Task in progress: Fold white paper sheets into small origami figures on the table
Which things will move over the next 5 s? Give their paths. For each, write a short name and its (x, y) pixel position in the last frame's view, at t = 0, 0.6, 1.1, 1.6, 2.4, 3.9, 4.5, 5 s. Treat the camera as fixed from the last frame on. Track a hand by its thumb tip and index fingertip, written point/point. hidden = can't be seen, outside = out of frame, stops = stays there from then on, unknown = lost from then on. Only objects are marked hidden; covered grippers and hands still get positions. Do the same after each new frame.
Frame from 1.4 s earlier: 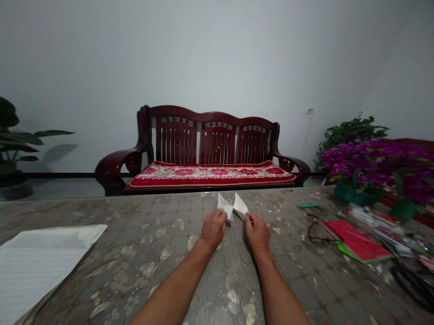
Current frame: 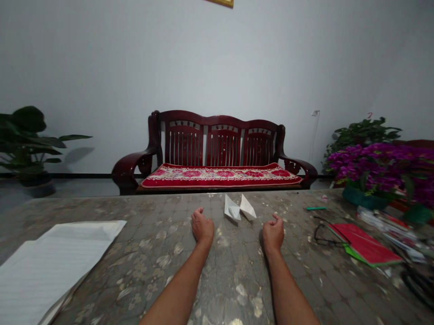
white lined paper sheet: (58, 262) (58, 262) (58, 262) (58, 272) (169, 256) (187, 259) (188, 246) (188, 250)
left hand: (206, 221)/(203, 210) (193, 246)/(197, 230) (128, 246)/(132, 230) (81, 271)/(90, 257) (166, 307)/(182, 288) (121, 317)/(148, 273) (137, 266)/(139, 273) (135, 270)/(133, 277)
right hand: (269, 224)/(274, 215) (275, 226)/(282, 219) (238, 244)/(245, 234) (220, 247)/(222, 237) (215, 250)/(216, 234) (214, 267)/(207, 258) (215, 249)/(218, 260) (214, 248)/(218, 256)

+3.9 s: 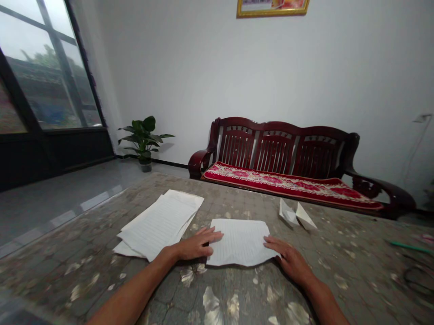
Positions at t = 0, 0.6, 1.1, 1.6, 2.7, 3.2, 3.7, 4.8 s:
white lined paper sheet: (241, 242) (242, 232) (241, 235) stops
left hand: (215, 254)/(224, 236) (217, 229)/(216, 235) (215, 232)/(212, 236) (215, 228)/(211, 234) (212, 229)/(214, 221) (219, 233)/(222, 232) (245, 257)/(251, 240) (238, 241)/(239, 227)
right hand: (272, 254)/(264, 245) (276, 238)/(275, 250) (272, 238)/(275, 247) (272, 239)/(272, 243) (273, 241)/(273, 241) (270, 243)/(265, 243) (272, 243)/(267, 242) (255, 239)/(259, 227)

